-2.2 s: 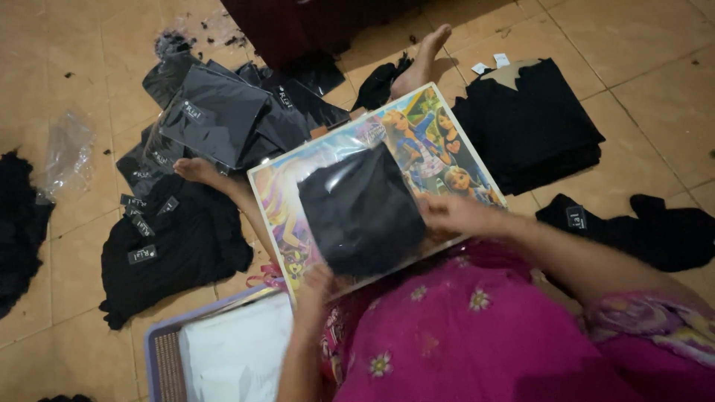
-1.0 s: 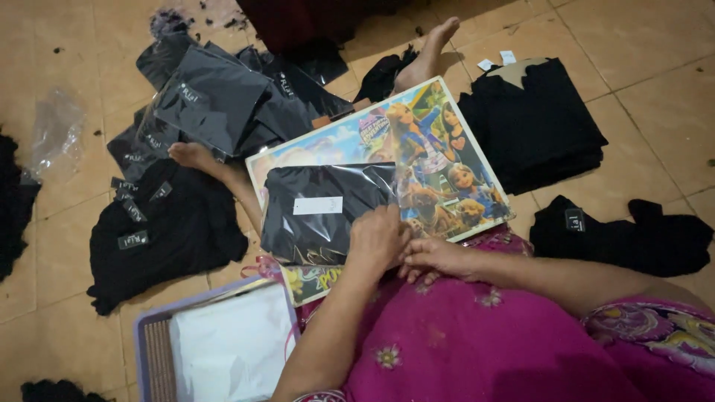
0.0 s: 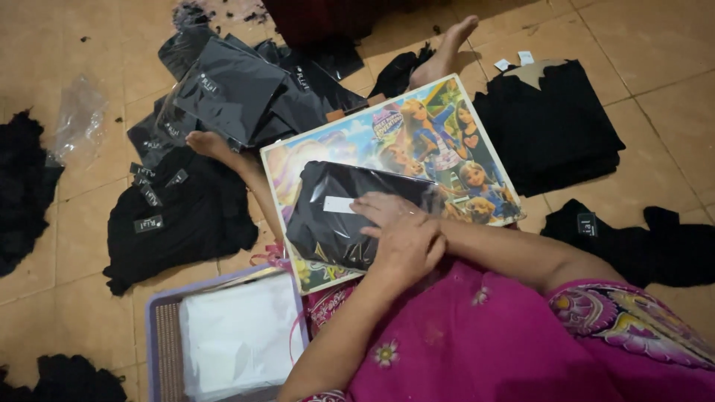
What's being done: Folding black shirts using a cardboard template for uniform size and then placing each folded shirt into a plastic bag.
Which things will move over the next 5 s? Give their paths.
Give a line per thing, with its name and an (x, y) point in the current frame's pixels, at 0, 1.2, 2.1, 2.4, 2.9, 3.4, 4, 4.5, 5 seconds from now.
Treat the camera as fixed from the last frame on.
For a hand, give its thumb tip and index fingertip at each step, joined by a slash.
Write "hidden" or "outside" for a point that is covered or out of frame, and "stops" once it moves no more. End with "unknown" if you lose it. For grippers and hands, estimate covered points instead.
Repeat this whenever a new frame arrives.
folded black shirt in clear plastic bag: (357, 217) (367, 214) (361, 223) (362, 182) (353, 180) (361, 180) (368, 197) (353, 162) (340, 150)
small brand label with white back: (345, 205) (359, 207) (349, 189) (345, 182) hidden hidden hidden hidden hidden
left hand: (443, 238)/(435, 232) (358, 226)/(327, 202) (403, 192)/(403, 167) (359, 145)/(359, 135) (322, 243)/(324, 224) (353, 268)/(348, 271) (357, 292)/(365, 298) (328, 260)/(324, 256) (348, 244)/(359, 223)
right hand: (365, 231)/(353, 206) (385, 206)/(375, 185) (455, 204)/(450, 188) (455, 203)/(451, 191) (469, 184)/(461, 174) (445, 214)/(448, 216) (450, 244)/(447, 243) (433, 192)/(423, 169) (390, 220)/(383, 215)

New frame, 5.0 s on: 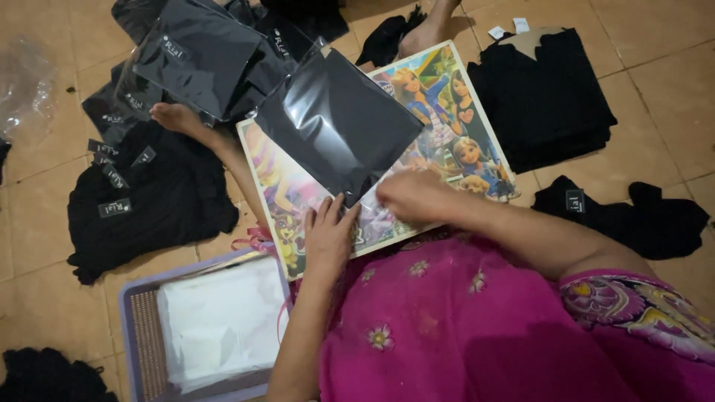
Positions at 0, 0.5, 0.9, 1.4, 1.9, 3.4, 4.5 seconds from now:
folded black shirt in clear plastic bag: (338, 126) (342, 125) (343, 125) (343, 121) (343, 122) (359, 149) (359, 168)
left hand: (348, 227)/(359, 205) (354, 223)/(363, 204) (354, 222)/(364, 203) (355, 221)/(363, 203) (354, 221)/(363, 203) (349, 260)/(349, 227) (338, 233)/(334, 238)
right hand: (391, 202)/(383, 196) (383, 223)/(383, 219) (389, 228)/(390, 221) (381, 220)/(380, 215) (376, 215)/(376, 214) (537, 248)/(537, 238) (436, 195)/(441, 192)

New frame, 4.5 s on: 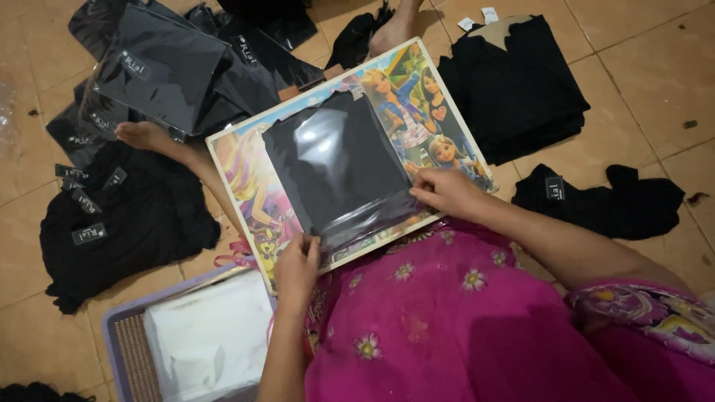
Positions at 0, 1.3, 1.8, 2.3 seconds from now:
folded black shirt in clear plastic bag: (338, 170) (336, 186) (132, 98) (138, 108)
left hand: (319, 242)/(316, 247) (302, 268)/(307, 248) (199, 226)/(192, 214) (269, 342)/(256, 343)
right hand: (414, 195)/(419, 192) (432, 220)/(419, 229) (536, 145)/(531, 141) (538, 133)/(541, 127)

